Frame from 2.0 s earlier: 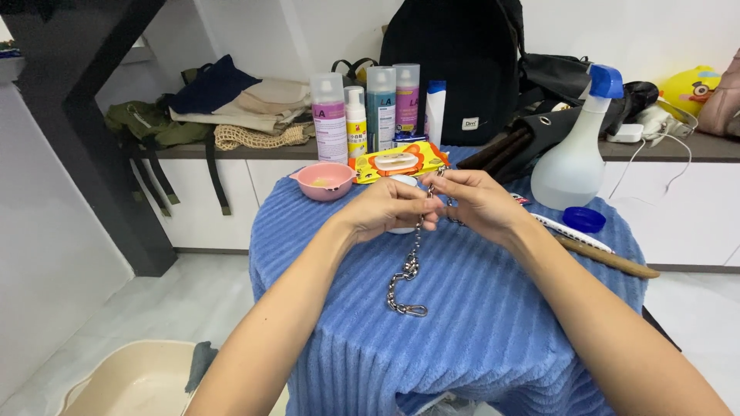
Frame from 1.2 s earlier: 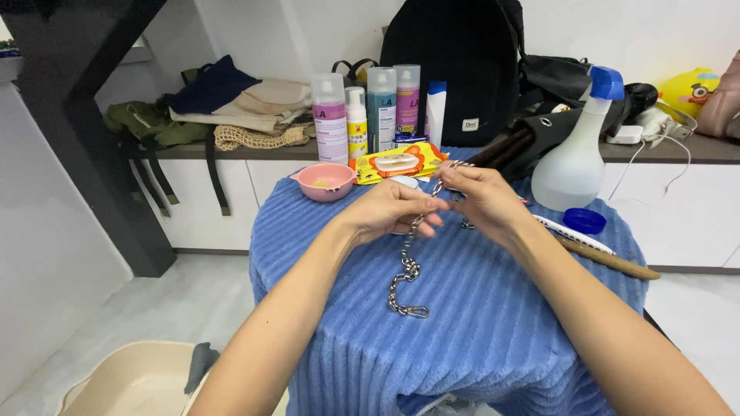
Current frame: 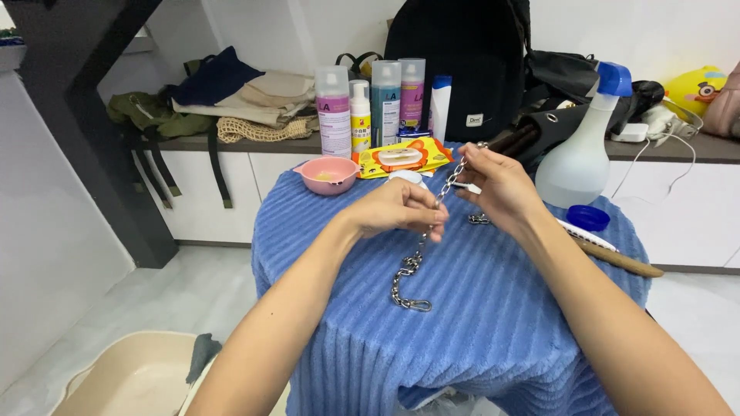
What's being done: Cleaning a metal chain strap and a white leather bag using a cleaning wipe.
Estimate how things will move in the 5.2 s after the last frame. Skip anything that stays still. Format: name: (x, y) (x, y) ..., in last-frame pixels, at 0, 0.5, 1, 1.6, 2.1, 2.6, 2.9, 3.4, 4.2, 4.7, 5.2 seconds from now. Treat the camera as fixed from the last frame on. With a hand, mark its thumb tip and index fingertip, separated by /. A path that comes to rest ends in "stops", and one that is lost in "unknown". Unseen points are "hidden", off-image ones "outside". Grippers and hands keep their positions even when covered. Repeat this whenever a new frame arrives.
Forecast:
silver metal chain strap: (428, 230) (433, 225) (426, 222) (424, 219) (416, 230) (427, 217) (427, 219) (428, 230) (416, 236) (414, 243) (426, 218)
left hand: (449, 219)/(450, 218) (442, 192)/(451, 190) (445, 199)/(453, 201) (441, 188)/(448, 209) (443, 212)/(436, 221) (433, 176)/(455, 206) (442, 203)/(450, 206) (443, 217)/(443, 214) (442, 186)/(435, 207) (442, 194)/(433, 213) (439, 191)/(445, 209)
right hand: (466, 147)/(458, 151) (435, 170)/(426, 176) (456, 156)/(451, 158) (465, 146)/(451, 151) (458, 153)/(444, 158) (474, 141)/(460, 146) (467, 145)/(454, 150) (463, 152)/(447, 154) (435, 172)/(423, 182) (466, 148)/(455, 156) (473, 152)/(461, 162)

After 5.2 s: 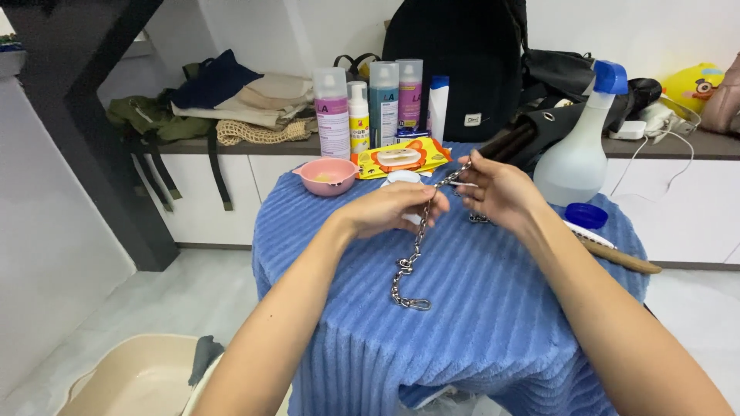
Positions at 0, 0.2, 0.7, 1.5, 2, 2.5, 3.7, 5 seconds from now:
silver metal chain strap: (424, 217) (418, 231) (420, 229) (422, 232) (421, 230) (428, 227) (445, 223) (461, 221)
left hand: (436, 190)/(443, 209) (443, 187)/(445, 191) (442, 180)/(440, 185) (315, 124)/(385, 103) (380, 140)/(406, 103) (413, 157)/(418, 140) (386, 163)/(378, 154) (420, 158)/(408, 173)
right hand: (470, 151)/(458, 161) (443, 183)/(437, 197) (432, 193)/(417, 197) (429, 197)/(418, 207) (433, 191)/(420, 205) (444, 182)/(428, 193) (462, 170)/(448, 168) (471, 181)/(461, 179)

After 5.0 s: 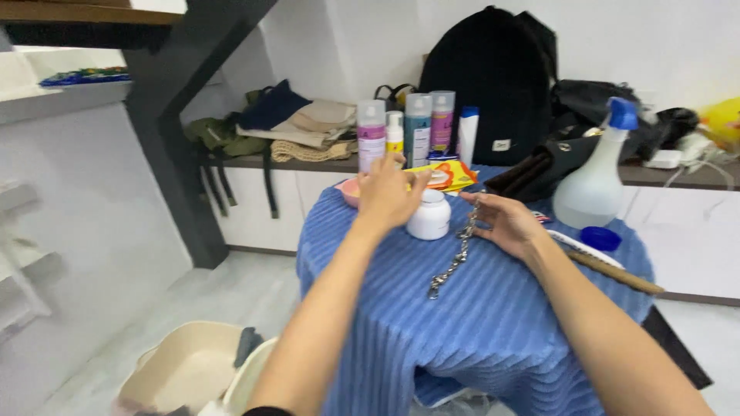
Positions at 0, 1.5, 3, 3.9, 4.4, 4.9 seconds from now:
silver metal chain strap: (467, 235) (448, 237) (448, 234) (446, 232) (433, 239) (453, 234)
left hand: (428, 175)/(417, 188) (395, 153)/(418, 190) (425, 159)/(431, 156) (457, 185)/(460, 186) (460, 191)/(458, 212) (469, 222)/(467, 219)
right hand: (477, 197)/(468, 195) (455, 191)/(443, 190) (459, 181)/(445, 179) (454, 172)/(441, 178) (461, 170)/(451, 178) (469, 164)/(460, 169)

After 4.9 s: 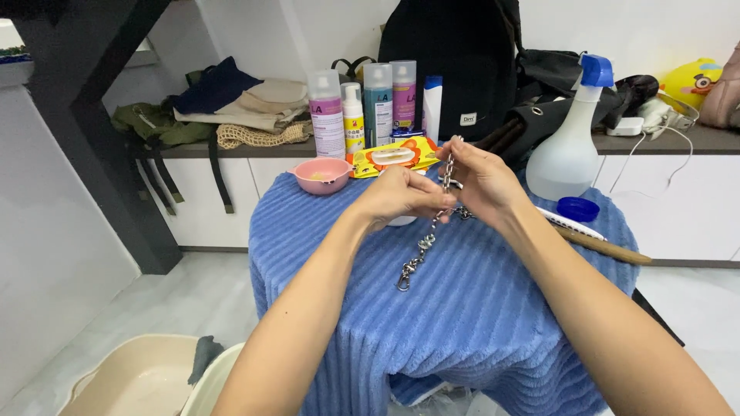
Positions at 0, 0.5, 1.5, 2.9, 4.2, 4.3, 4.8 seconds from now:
silver metal chain strap: (438, 216) (442, 220) (419, 226) (423, 222) (425, 231) (423, 231) (426, 219)
left hand: (454, 202)/(452, 199) (444, 168)/(454, 167) (444, 179)/(437, 197) (446, 185)/(451, 192) (448, 182)/(437, 201) (450, 186)/(440, 203) (444, 196)/(449, 214)
right hand: (453, 140)/(444, 146) (435, 148)/(424, 149) (443, 148)/(435, 155) (453, 143)/(443, 150) (443, 148)/(438, 159) (449, 144)/(443, 156) (465, 139)/(459, 156)

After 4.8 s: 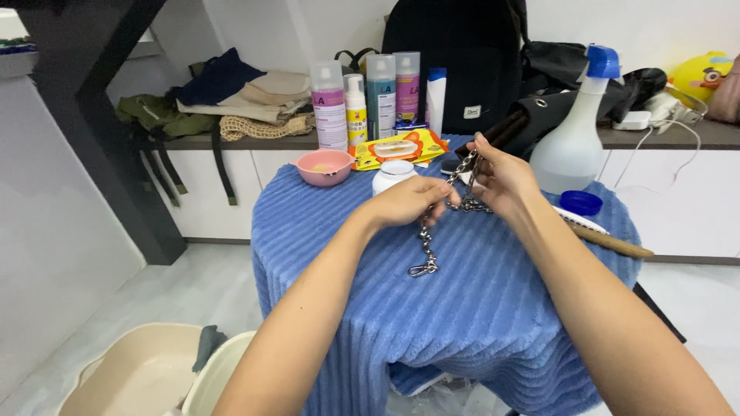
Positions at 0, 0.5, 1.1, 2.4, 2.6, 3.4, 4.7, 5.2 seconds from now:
silver metal chain strap: (430, 211) (428, 210) (432, 211) (442, 198) stops
left hand: (448, 189)/(453, 206) (440, 174)/(452, 175) (443, 190)/(440, 173) (391, 144)/(383, 167) (399, 143)/(391, 171) (403, 154)/(394, 178) (397, 139)/(394, 157) (419, 183)/(405, 180)
right hand: (470, 131)/(464, 149) (451, 157)/(454, 173) (431, 153)/(421, 174) (447, 141)/(435, 146) (443, 142)/(431, 147) (439, 146)/(427, 156) stops

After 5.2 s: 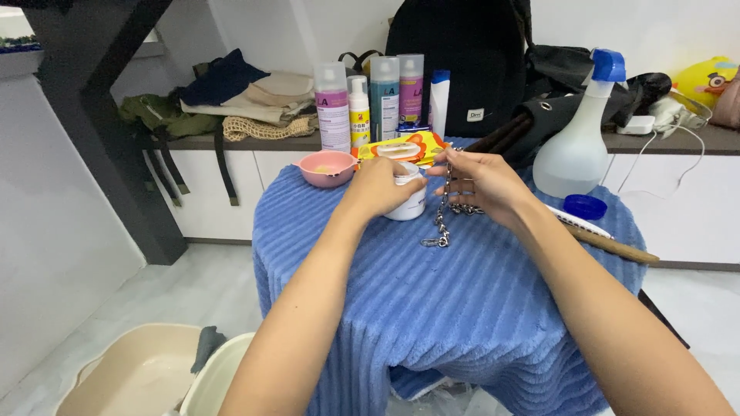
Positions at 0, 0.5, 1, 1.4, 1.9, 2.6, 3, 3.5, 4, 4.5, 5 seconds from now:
silver metal chain strap: (445, 201) (469, 203) (469, 204) (467, 203) (465, 203) (465, 201) (463, 201) (456, 198) (446, 199) stops
small white cream jar: (405, 194) (428, 197) (429, 197) (415, 200) (408, 193) stops
left hand: (425, 184)/(410, 181) (434, 229)/(429, 205) (445, 231)/(432, 196) (429, 189)/(419, 160) (446, 183)/(434, 181) (429, 194)/(434, 193) (449, 188)/(442, 187) (463, 187)/(454, 171) (462, 175)/(466, 193) (462, 182)/(462, 191) (459, 185)/(454, 182)
right hand: (444, 149)/(433, 157) (470, 139)/(459, 147) (467, 140)/(457, 149) (465, 140)/(453, 149) (463, 138)/(451, 149) (465, 137)/(451, 148) (464, 134)/(452, 144) (452, 132)/(436, 136) (456, 129)/(445, 138) (452, 134)/(442, 143) (450, 137)/(441, 147)

